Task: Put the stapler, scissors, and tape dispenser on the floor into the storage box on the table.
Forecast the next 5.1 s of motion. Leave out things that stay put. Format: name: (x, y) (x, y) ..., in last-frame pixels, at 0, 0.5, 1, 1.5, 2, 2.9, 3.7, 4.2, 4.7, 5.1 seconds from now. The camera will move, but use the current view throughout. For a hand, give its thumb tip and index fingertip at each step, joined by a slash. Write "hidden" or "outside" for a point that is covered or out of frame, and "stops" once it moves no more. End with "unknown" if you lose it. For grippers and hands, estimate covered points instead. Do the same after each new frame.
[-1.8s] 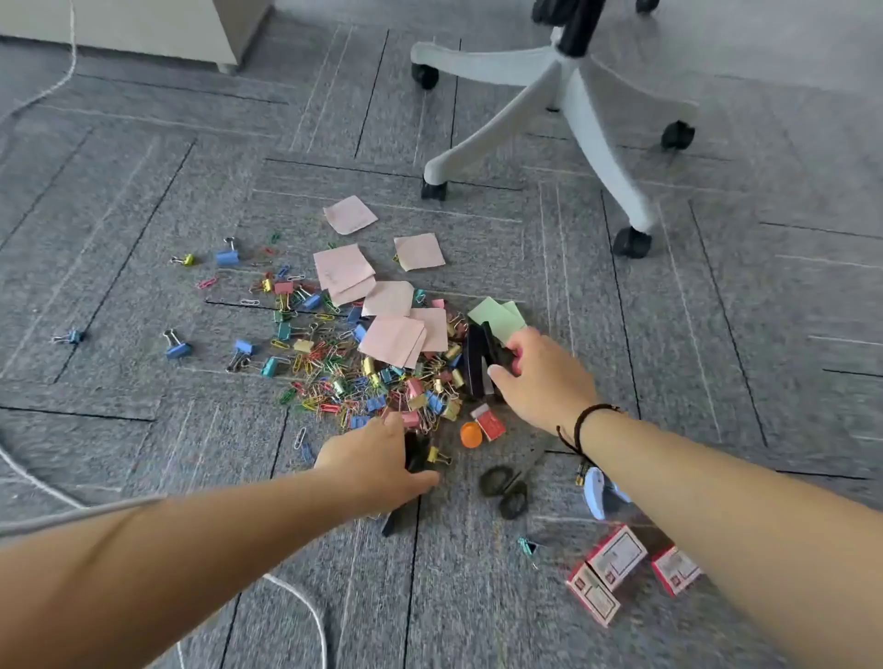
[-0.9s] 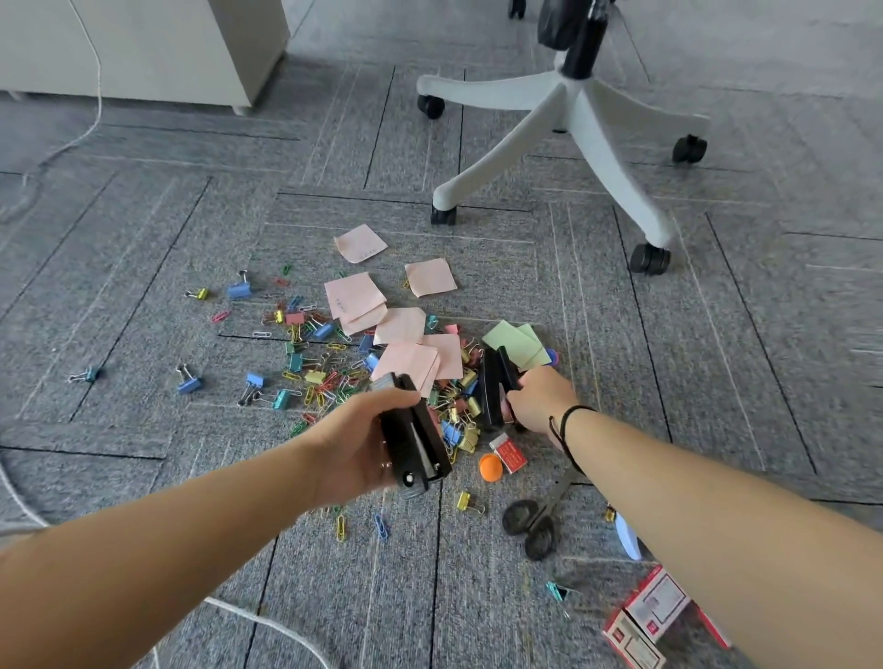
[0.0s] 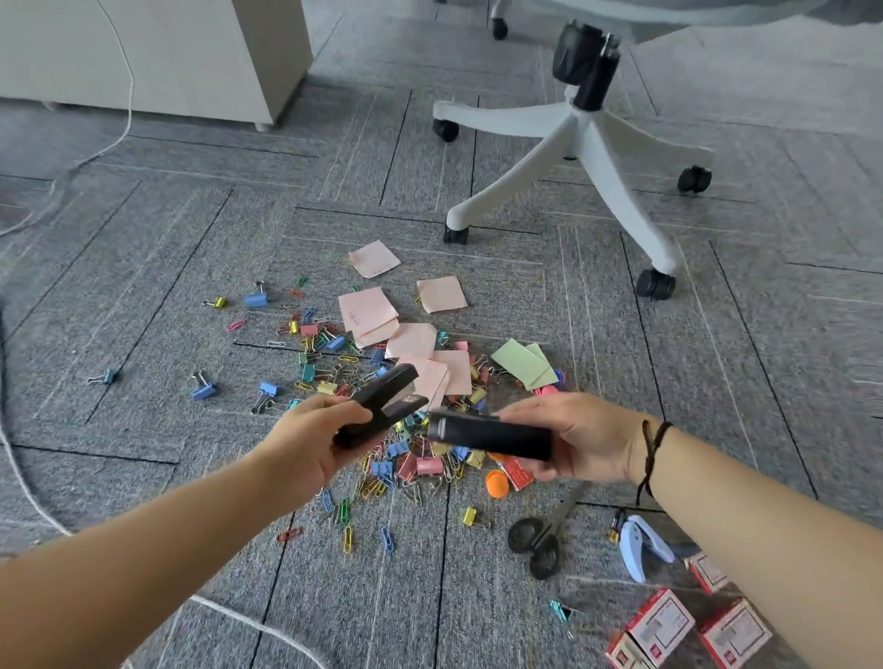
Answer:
black stapler: (379, 406) (429, 399) (443, 425) (458, 459) (460, 459) (445, 407) (486, 443) (580, 482) (530, 452) (432, 375)
black stapler: (490, 435) (459, 441) (466, 467) (483, 486) (487, 481) (478, 425) (513, 467) (608, 508) (557, 473) (490, 394)
black-handled scissors: (545, 534) (545, 534) (545, 534) (545, 534) (550, 541) (522, 434) (561, 443) (660, 492) (599, 451) (548, 318)
light blue mini stapler: (639, 543) (639, 543) (639, 543) (639, 543) (639, 543) (639, 543) (639, 543) (639, 543) (637, 523) (609, 463)
orange round magnet: hidden hidden hidden hidden hidden (499, 420) (535, 461) (629, 509) (578, 470) (523, 379)
left hand: (370, 426)/(361, 411) (420, 462)/(424, 407) (451, 505)/(461, 449) (473, 540)/(477, 499) (482, 537)/(481, 494) (475, 470)/(487, 450) (511, 536)/(503, 481) (624, 585)/(583, 519) (553, 523)/(541, 488) (501, 469)/(488, 426)
right hand: (496, 422)/(479, 435) (464, 398)/(472, 413) (457, 395)/(463, 420) (535, 464)/(526, 461) (562, 527)/(560, 512) (506, 452)/(503, 447) (606, 500)/(605, 512) (662, 533)/(673, 499) (621, 515)/(625, 499) (616, 415)/(586, 433)

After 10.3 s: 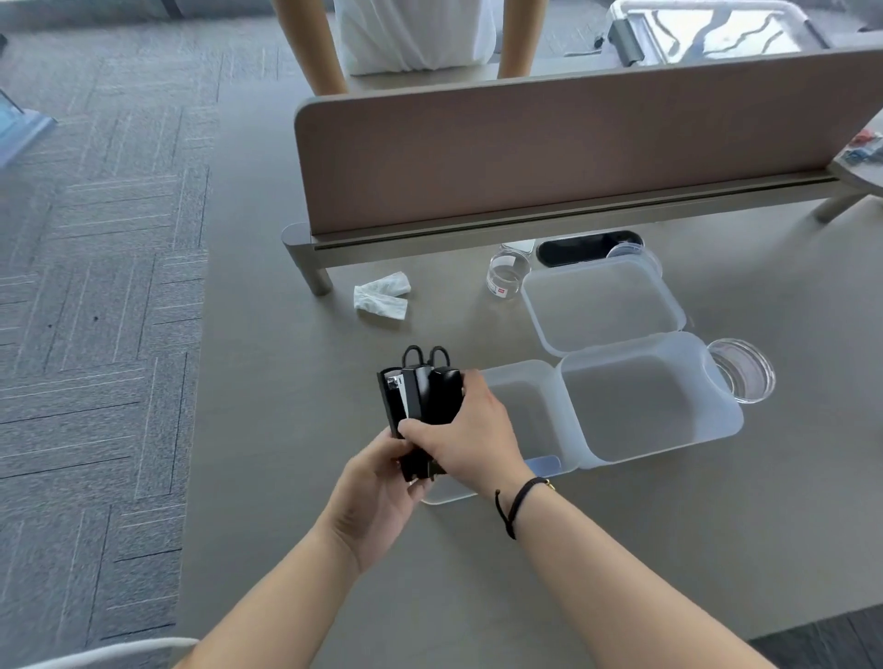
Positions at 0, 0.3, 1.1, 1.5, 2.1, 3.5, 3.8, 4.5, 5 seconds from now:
black stapler: (402, 414) (403, 423) (431, 445) (420, 443) (420, 443) (416, 414) (414, 414) (413, 423) (413, 423)
black stapler: (440, 400) (443, 406) (458, 431) (445, 446) (445, 446) (448, 431) (443, 423) stops
black-handled scissors: (426, 361) (427, 362) (368, 420) (368, 423) (377, 424) (501, 407) (495, 410) (447, 482) (447, 489)
orange round magnet: hidden hidden hidden hidden (464, 428) hidden hidden hidden (505, 422)
left hand: (419, 448)/(433, 436) (419, 441)/(435, 419) (375, 464)/(367, 436) (373, 466)/(368, 438) (383, 466)/(381, 441) (474, 477)/(469, 437) (455, 490)/(446, 442) (434, 473)/(447, 463) (441, 491)/(454, 473)
right hand: (405, 421)/(441, 389) (408, 426)/(439, 392) (426, 449)/(466, 424) (466, 429)/(452, 429) (474, 430)/(465, 436) (513, 411)/(527, 423) (529, 407)/(522, 415) (461, 479)/(466, 483) (517, 426)/(503, 414)

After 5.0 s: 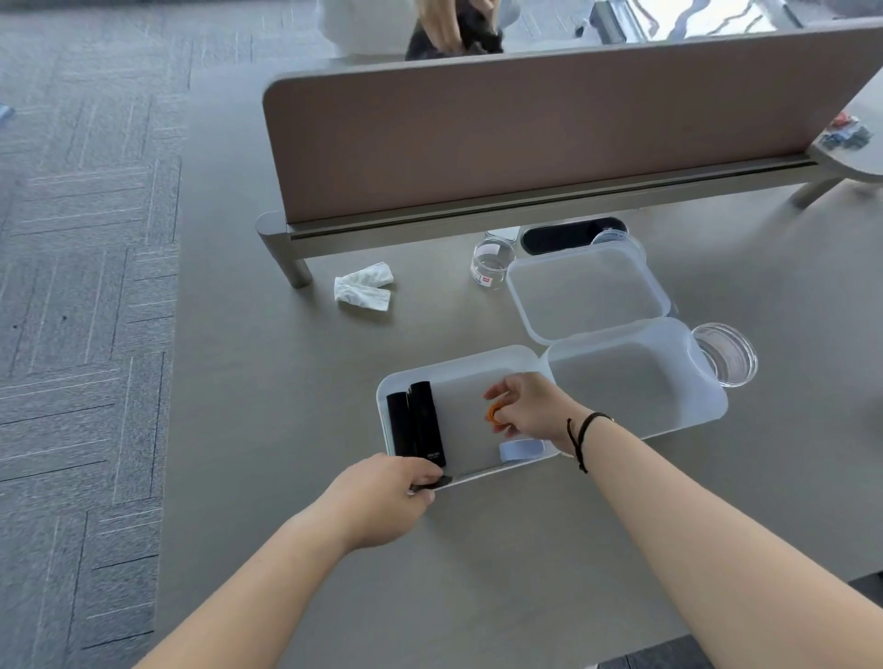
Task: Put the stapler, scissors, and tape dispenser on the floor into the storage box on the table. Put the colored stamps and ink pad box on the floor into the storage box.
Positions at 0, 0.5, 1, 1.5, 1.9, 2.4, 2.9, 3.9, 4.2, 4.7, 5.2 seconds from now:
orange round magnet: (493, 412) (466, 411) (476, 452) (456, 418) (456, 418) hidden hidden hidden hidden hidden hidden
left hand: (429, 485)/(442, 466) (436, 437)/(444, 424) (460, 478)/(449, 441) (407, 478)/(410, 471) outside outside outside outside outside outside outside
right hand: (505, 416)/(490, 404) (465, 411)/(474, 396) (476, 452)/(492, 446) (511, 421)/(500, 398) outside outside outside outside outside outside outside

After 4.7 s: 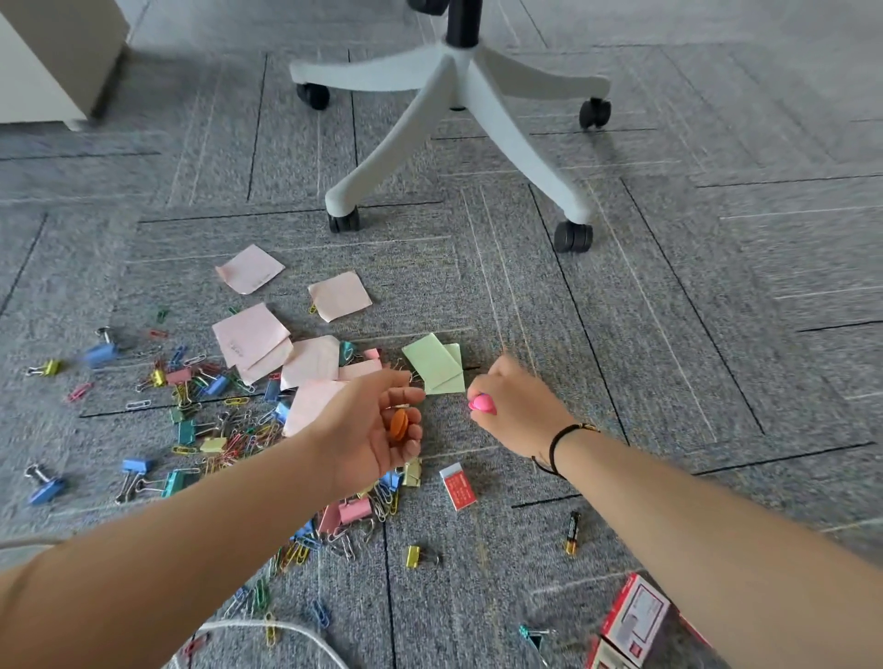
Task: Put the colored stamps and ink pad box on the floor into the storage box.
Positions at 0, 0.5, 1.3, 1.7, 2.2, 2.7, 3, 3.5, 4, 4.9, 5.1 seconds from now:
orange round magnet: (397, 426) (432, 442) (405, 438) (418, 440) (427, 444) (436, 449) (439, 469) (410, 490) (537, 535) (520, 565) (525, 572)
blue round magnet: hidden hidden (380, 431) (390, 444) (410, 449) (403, 450) (417, 464) (381, 482) (512, 528) (498, 552) (502, 558)
pink round magnet: hidden hidden (378, 444) (407, 457) (432, 464) (418, 462) (413, 479) (384, 497) (486, 523) (474, 557) (477, 560)
pink round magnet: (481, 404) (501, 416) (498, 427) (503, 431) (462, 433) (410, 436) (425, 446) (409, 470) (446, 492) (519, 534) (524, 539)
small red and white eraser: (458, 486) (458, 486) (458, 486) (458, 486) (458, 486) (458, 486) (458, 486) (475, 472) (653, 543) (631, 610) (628, 612)
red and white staple box: (636, 618) (636, 618) (636, 618) (636, 618) (636, 618) (636, 618) (636, 618) (636, 618) (636, 618) (635, 654) (618, 628)
left hand: (414, 384)/(423, 401) (423, 401)/(445, 422) (373, 382)/(423, 416) (380, 379)/(430, 421) (412, 390)/(454, 431) (420, 410)/(442, 430) (434, 420)/(455, 444) (406, 457)/(429, 463) (559, 533)/(563, 522) (540, 520)/(553, 552) (551, 528)/(558, 555)
right hand: (477, 401)/(480, 406) (500, 410)/(508, 430) (482, 418)/(497, 381) (505, 435)/(513, 444) (415, 459)/(428, 449) (494, 406)/(502, 407) (518, 492)/(539, 492) (468, 493)/(494, 504) (667, 567)/(662, 543) (649, 634)/(619, 599) (625, 643)/(632, 604)

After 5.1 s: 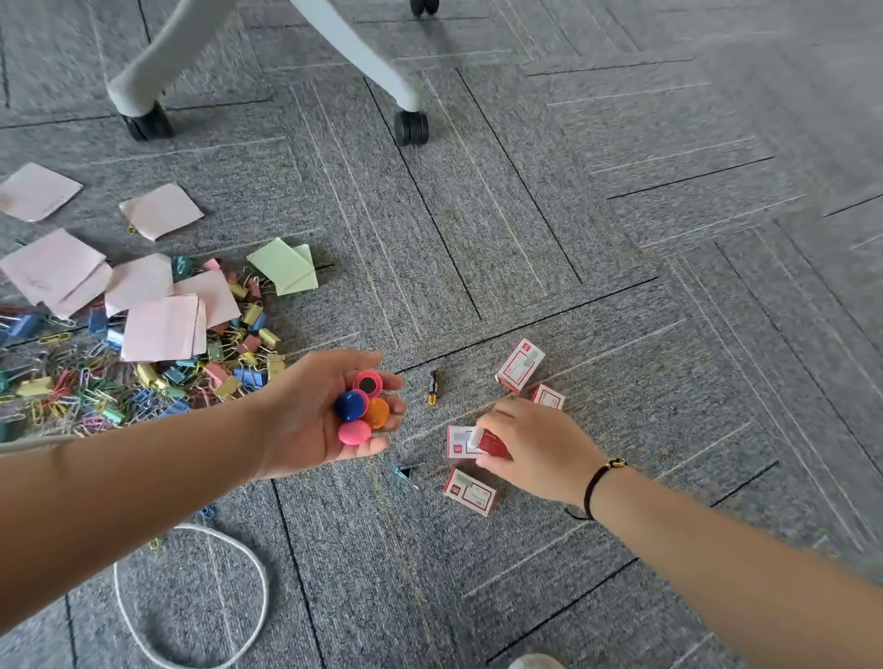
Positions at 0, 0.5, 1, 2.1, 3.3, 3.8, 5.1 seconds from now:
orange round magnet: (375, 412) (368, 415) (358, 427) (338, 420) (349, 418) (353, 419) (286, 339)
blue round magnet: (352, 404) (341, 410) (331, 421) (313, 414) (325, 412) (328, 413) (249, 341)
pink round magnet: (355, 432) (347, 435) (336, 449) (317, 441) (328, 439) (332, 440) (264, 370)
pink round magnet: (367, 383) (358, 387) (351, 398) (330, 391) (341, 391) (344, 391) (260, 309)
small red and white eraser: (488, 441) (482, 481) (491, 459) (517, 356) hidden hidden hidden
red and white staple box: (465, 441) (459, 473) (475, 454) (506, 361) (509, 381) (520, 391) (445, 304)
red and white staple box: (470, 491) (470, 491) (470, 491) (470, 491) (470, 491) (470, 491) (369, 308)
red and white staple box: (548, 399) (548, 399) (548, 399) (548, 399) (516, 416) (515, 409) (382, 290)
red and white staple box: (520, 366) (520, 366) (520, 366) (492, 375) (509, 392) (517, 399) (421, 306)
left hand: (386, 366)/(405, 394) (381, 371)/(401, 398) (373, 380)/(391, 407) (349, 371)/(369, 397) (359, 373)/(378, 397) (365, 373)/(381, 400) (273, 282)/(313, 308)
right hand: (474, 453)/(482, 427) (461, 499)/(484, 482) (468, 475)/(484, 460) (513, 377)/(502, 343) (503, 399)/(496, 359) (496, 408)/(525, 380) (376, 341)/(380, 282)

